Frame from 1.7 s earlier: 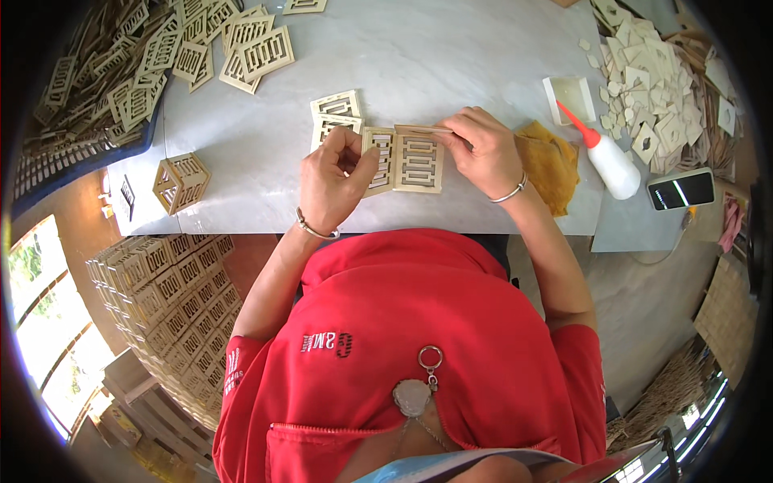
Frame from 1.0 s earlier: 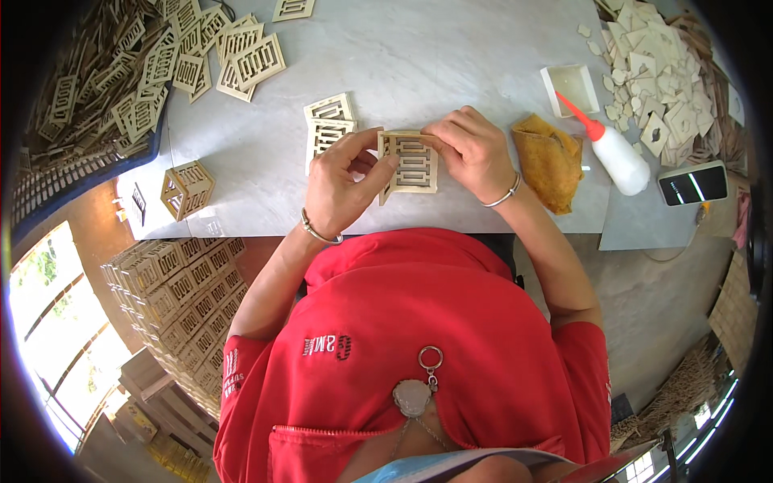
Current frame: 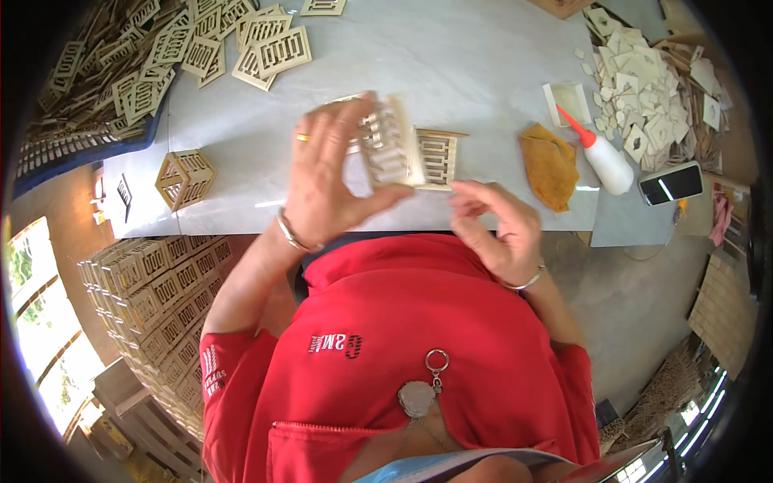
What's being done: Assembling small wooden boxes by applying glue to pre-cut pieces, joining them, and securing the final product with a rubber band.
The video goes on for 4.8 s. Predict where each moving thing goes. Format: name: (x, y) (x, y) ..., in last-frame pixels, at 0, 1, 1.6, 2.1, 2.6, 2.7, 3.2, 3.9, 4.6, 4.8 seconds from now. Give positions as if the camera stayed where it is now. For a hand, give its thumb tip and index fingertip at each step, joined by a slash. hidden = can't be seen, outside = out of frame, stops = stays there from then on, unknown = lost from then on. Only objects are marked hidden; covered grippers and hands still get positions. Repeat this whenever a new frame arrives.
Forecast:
wooden lattice box: (436, 159) (440, 161) (438, 159) (427, 160) (427, 160) (427, 160) (437, 160) (441, 160) (432, 224) (433, 203)
slotted wooden panel: (390, 142) (472, 165) (464, 165) (466, 164) hidden hidden hidden hidden hidden hidden
slotted wooden panel: (347, 109) (347, 109) (347, 109) (353, 125) (457, 141) (457, 150) (444, 161) (445, 161) (435, 221) hidden
left hand: (400, 186)/(377, 99) (432, 127)/(415, 116) (432, 130)/(416, 110) (360, 153)/(346, 91) (457, 200)/(427, 107) (428, 179)/(405, 108) (414, 166)/(407, 147) (418, 166)/(410, 146) (406, 225)/(405, 204) (403, 187)/(404, 191)
right hand: (460, 214)/(463, 187) (466, 189)/(469, 181) (459, 191)/(461, 178) (518, 208)/(536, 168) (447, 219)/(469, 125) (465, 209)/(473, 132) (476, 199)/(450, 149) (472, 175)/(478, 129) (453, 231)/(459, 195) (461, 188)/(459, 177)

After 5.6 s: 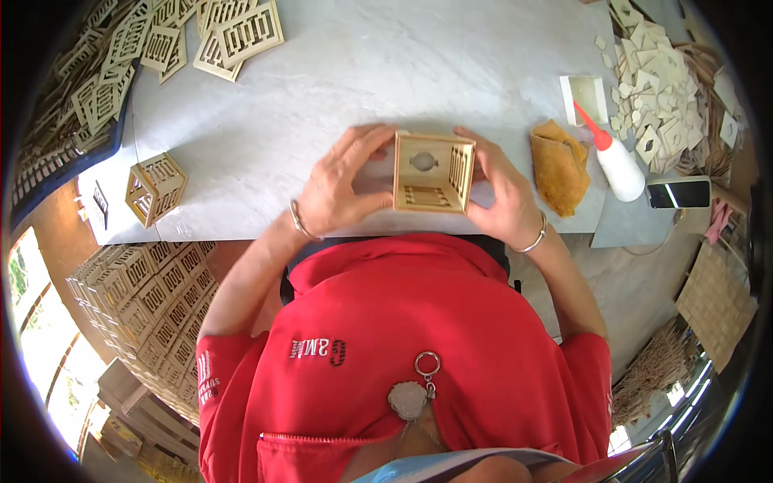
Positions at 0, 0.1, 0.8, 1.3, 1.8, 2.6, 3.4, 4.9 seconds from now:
wooden lattice box: (432, 173) (431, 150) (427, 132) stops
bunch of tan rubber bands: hidden hidden hidden hidden outside (524, 2) stops
tan rubber band: hidden hidden hidden hidden hidden (490, 17) (423, 139) (424, 150)
left hand: (390, 194)/(392, 125) (387, 173)/(391, 105) (384, 157)/(385, 96) (370, 183)/(359, 96) (364, 192)/(335, 108) (389, 51)/outside (348, 161)/(315, 156) (363, 141)/(372, 117)
right hand: (454, 197)/(458, 128) (454, 177)/(460, 109) (451, 160)/(455, 94) (530, 29)/outside outside (518, 26)/(514, 27) (503, 181)/(530, 163) (501, 68)/(499, 56)

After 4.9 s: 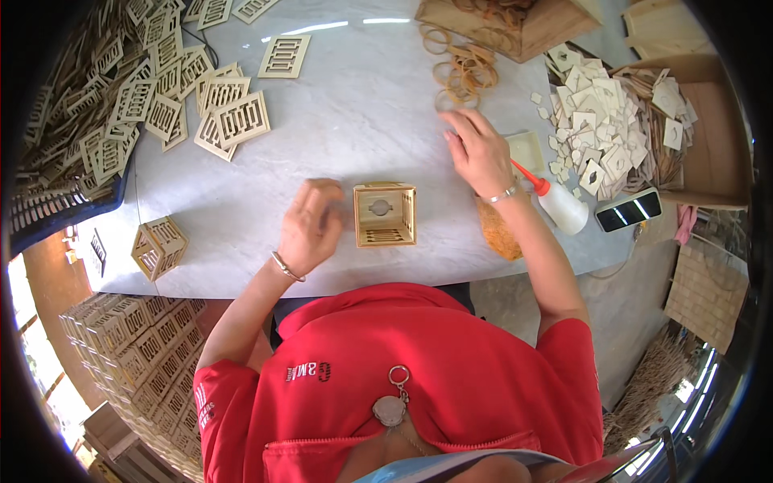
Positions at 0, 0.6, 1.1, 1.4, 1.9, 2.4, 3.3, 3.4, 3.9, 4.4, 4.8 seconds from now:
tan rubber band: (451, 103) (411, 215) (386, 210) (387, 207) (390, 205) hidden hidden hidden hidden hidden hidden
left hand: (336, 213)/(342, 193) (388, 231)/(393, 195) (355, 242)/(345, 225) (359, 238)/(350, 242) (365, 240)/(357, 229) (350, 204)/(346, 192) (414, 231)/(397, 225) (413, 227)/(397, 227) (358, 246)/(368, 206) (367, 243)/(365, 194) (360, 235)/(353, 168)
right hand: (447, 138)/(445, 128) (420, 220)/(428, 210) (418, 246)/(435, 223) (417, 241)/(435, 237) (417, 232)/(434, 220) (429, 200)/(427, 196) (408, 168)/(408, 175) (407, 168)/(407, 175) (394, 240)/(402, 208) (393, 242)/(388, 224) (407, 234)/(410, 172)

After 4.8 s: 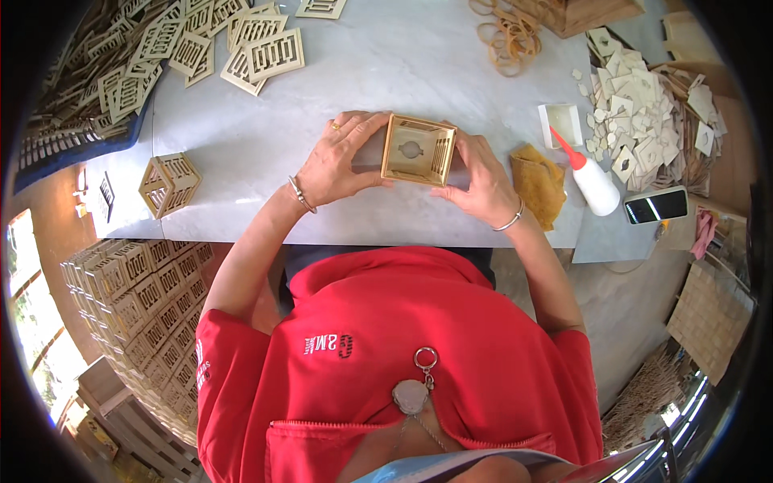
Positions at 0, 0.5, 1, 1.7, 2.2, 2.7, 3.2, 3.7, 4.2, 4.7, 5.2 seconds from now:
wooden lattice box: (419, 150) (421, 153) (422, 141) (379, 150) (127, 188) (133, 190) (129, 198) stops
white glue bottle with red nozzle: (594, 185) (594, 185) (594, 185) (594, 185) (594, 185) (594, 185) (594, 185) (594, 189) (600, 162) (563, 157) (601, 169)
slotted wooden panel: (274, 54) (274, 54) (274, 54) (274, 54) (274, 54) (274, 54) (274, 54) (277, 76) (392, 163) (402, 190) (399, 186)
left hand: (387, 185)/(389, 113) (386, 179)/(389, 122) (390, 185)/(388, 126) (355, 195)/(350, 149) (137, 217)/(126, 210) (143, 215)/(132, 210) (248, 106)/(231, 77) (273, 78)/(263, 50) (367, 153)/(363, 150) (379, 176)/(376, 175) (368, 171)/(368, 170)
right hand: (438, 190)/(449, 125) (440, 179)/(446, 121) (439, 184)/(444, 128) (410, 198)/(407, 129) (438, 173)/(430, 127) (484, 164)/(484, 128) (600, 168)/(612, 155) (590, 203)/(613, 178) (615, 167)/(619, 120) (589, 154)/(599, 94) (614, 164)/(624, 115)

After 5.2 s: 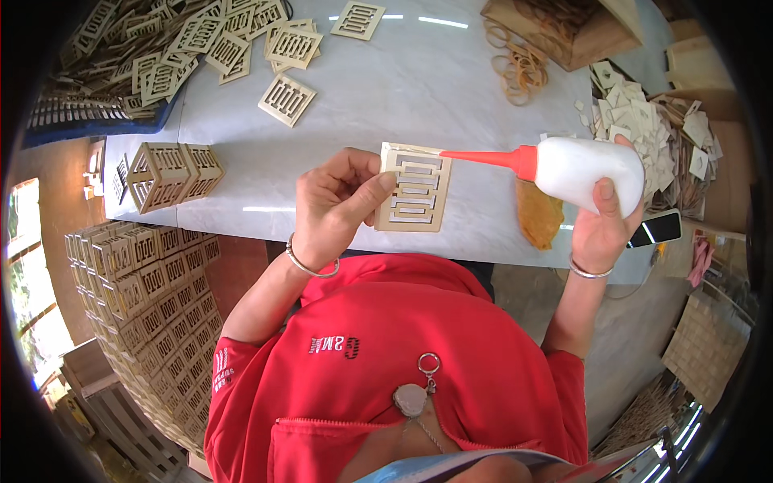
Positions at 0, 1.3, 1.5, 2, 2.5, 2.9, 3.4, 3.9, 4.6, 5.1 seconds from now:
white glue bottle with red nozzle: (582, 173) (562, 192) (554, 182) (551, 163) (544, 175) (513, 184) (512, 180) (551, 174) (533, 185) (527, 193)
slotted wooden panel: (413, 188) (398, 170) (381, 162) (354, 152) stops
slotted wooden panel: (286, 99) (286, 99) (286, 99) (289, 100) (286, 144) (377, 196) (386, 206) (385, 198) (372, 184) (339, 177)
left hand: (387, 177)/(387, 176) (361, 153)/(368, 157) (361, 153)/(365, 155) (284, 116)/(300, 86) (285, 143)/(269, 125) (358, 178)/(356, 177) (370, 190)/(368, 189) (356, 180)/(361, 180) (340, 165)/(349, 168) (320, 165)/(326, 165)
right hand: (603, 178)/(616, 137) (592, 201)/(589, 146) (594, 197)/(580, 148) (594, 185)/(582, 149) (583, 188)/(572, 151) (550, 186)/(561, 133) (555, 183)/(570, 134) (585, 183)/(589, 143) (576, 194)/(574, 149) (580, 204)/(562, 158)

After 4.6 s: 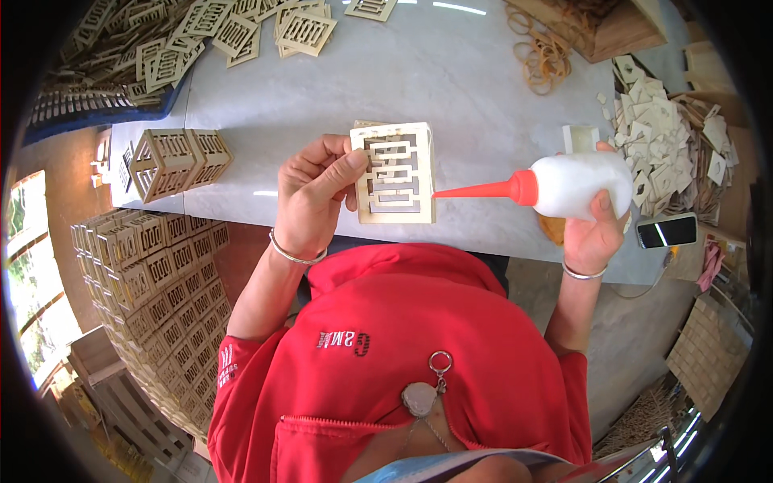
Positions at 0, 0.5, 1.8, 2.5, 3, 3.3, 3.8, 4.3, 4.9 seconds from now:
white glue bottle with red nozzle: (575, 186) (575, 193) (581, 182) (557, 151) (581, 165) (589, 166) (581, 173) (570, 196) (584, 186)
slotted wooden panel: (394, 174) (355, 164) (349, 149) stops
slotted wooden panel: (306, 31) (306, 31) (285, 49) (408, 177) (411, 184) (408, 182) (394, 177) (384, 168) (345, 187)
left hand: (355, 151)/(365, 154) (334, 150)/(340, 151) (287, 48)/(263, 53) (397, 173)/(377, 189) (394, 178)/(382, 194) (388, 172)/(397, 174) (371, 161)/(384, 167) (355, 154)/(368, 158) (308, 130)/(292, 119)
right hand: (602, 192)/(599, 143) (604, 202)/(585, 152) (610, 188)/(595, 151) (584, 161)/(588, 112) (606, 169)/(609, 129) (615, 171)/(613, 135) (611, 179)/(605, 135) (598, 204)/(588, 148) (614, 192)/(601, 155)

